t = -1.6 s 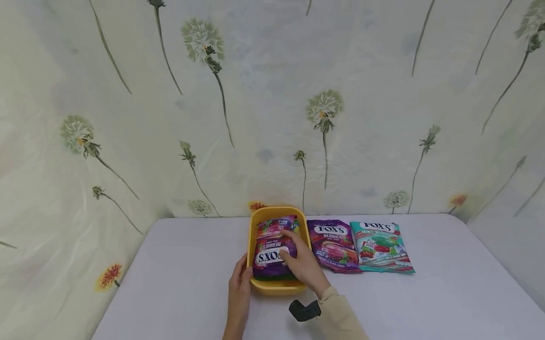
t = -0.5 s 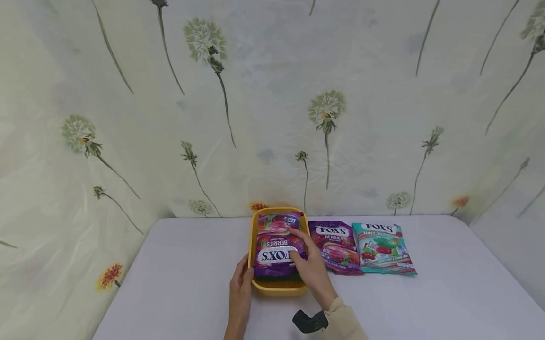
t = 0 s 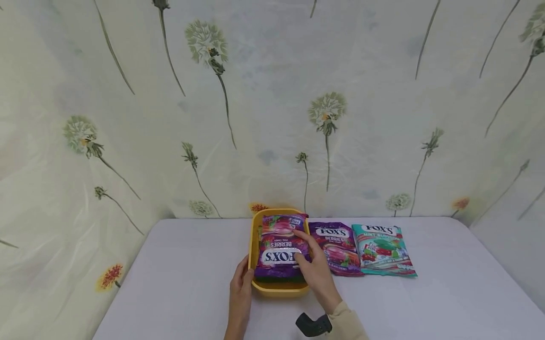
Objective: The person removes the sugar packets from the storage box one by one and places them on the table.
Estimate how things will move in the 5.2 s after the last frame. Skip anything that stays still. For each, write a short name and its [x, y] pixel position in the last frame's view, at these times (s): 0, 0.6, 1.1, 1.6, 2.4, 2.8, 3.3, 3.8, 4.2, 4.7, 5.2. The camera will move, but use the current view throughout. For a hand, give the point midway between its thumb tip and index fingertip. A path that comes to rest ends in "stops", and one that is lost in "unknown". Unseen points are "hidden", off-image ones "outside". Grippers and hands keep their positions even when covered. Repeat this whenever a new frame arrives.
purple Fox's berries candy bag: [282, 246] [287, 250] [290, 252] [296, 254] [300, 255] [303, 257] [307, 258] [310, 260] [317, 261] [327, 265] [335, 271]
right hand: [304, 239] [311, 242] [314, 245] [321, 247] [325, 250] [329, 252] [333, 253] [335, 254] [344, 257] [352, 261] [360, 266]

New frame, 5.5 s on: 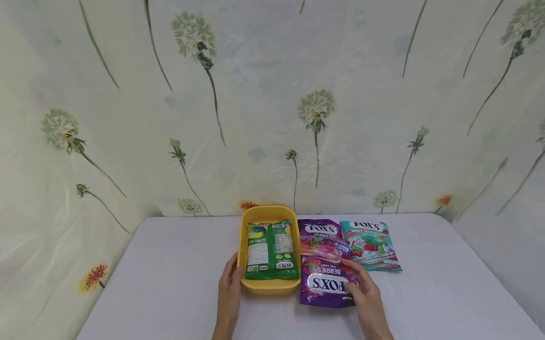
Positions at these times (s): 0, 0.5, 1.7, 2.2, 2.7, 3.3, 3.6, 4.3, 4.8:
purple Fox's berries candy bag: [326, 270] [330, 276] [331, 285] stops
right hand: [352, 265] [356, 271] [353, 277] [353, 279] [352, 280] [355, 276] [366, 271] [340, 257] [303, 245]

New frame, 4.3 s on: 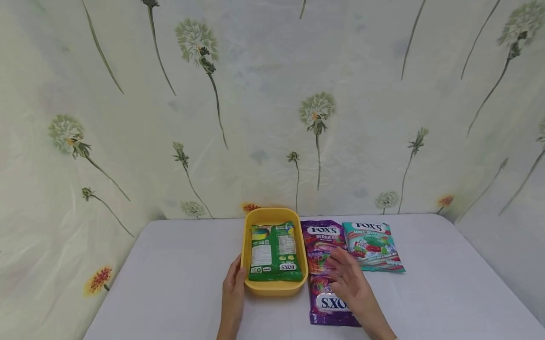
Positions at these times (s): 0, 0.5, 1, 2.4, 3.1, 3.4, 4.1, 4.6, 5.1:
right hand: [343, 257] [306, 246] [296, 239] [286, 243] [286, 244] [286, 246] stops

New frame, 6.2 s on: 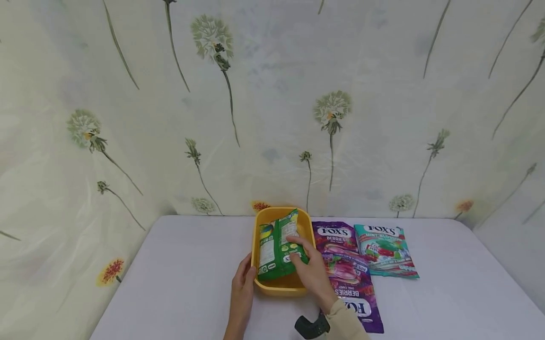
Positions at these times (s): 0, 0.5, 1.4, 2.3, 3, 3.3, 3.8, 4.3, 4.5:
green Fox's candy bag: [279, 246] [283, 244] [294, 247] [304, 251] [314, 251] [321, 250] [328, 251] [337, 251] [341, 254]
right hand: [299, 242] [304, 240] [318, 243] [329, 248] [342, 248] [349, 247] [356, 248] [365, 249] [370, 252]

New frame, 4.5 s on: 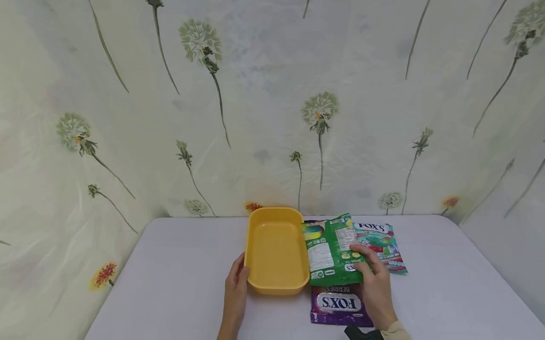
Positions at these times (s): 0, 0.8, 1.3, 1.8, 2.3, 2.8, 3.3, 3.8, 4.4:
green Fox's candy bag: [332, 251] [348, 263] [358, 268] [370, 272] [378, 278] [383, 281] stops
right hand: [360, 248] [378, 260] [388, 266] [401, 272] [408, 281] [412, 284] [412, 287] [409, 288] [407, 291]

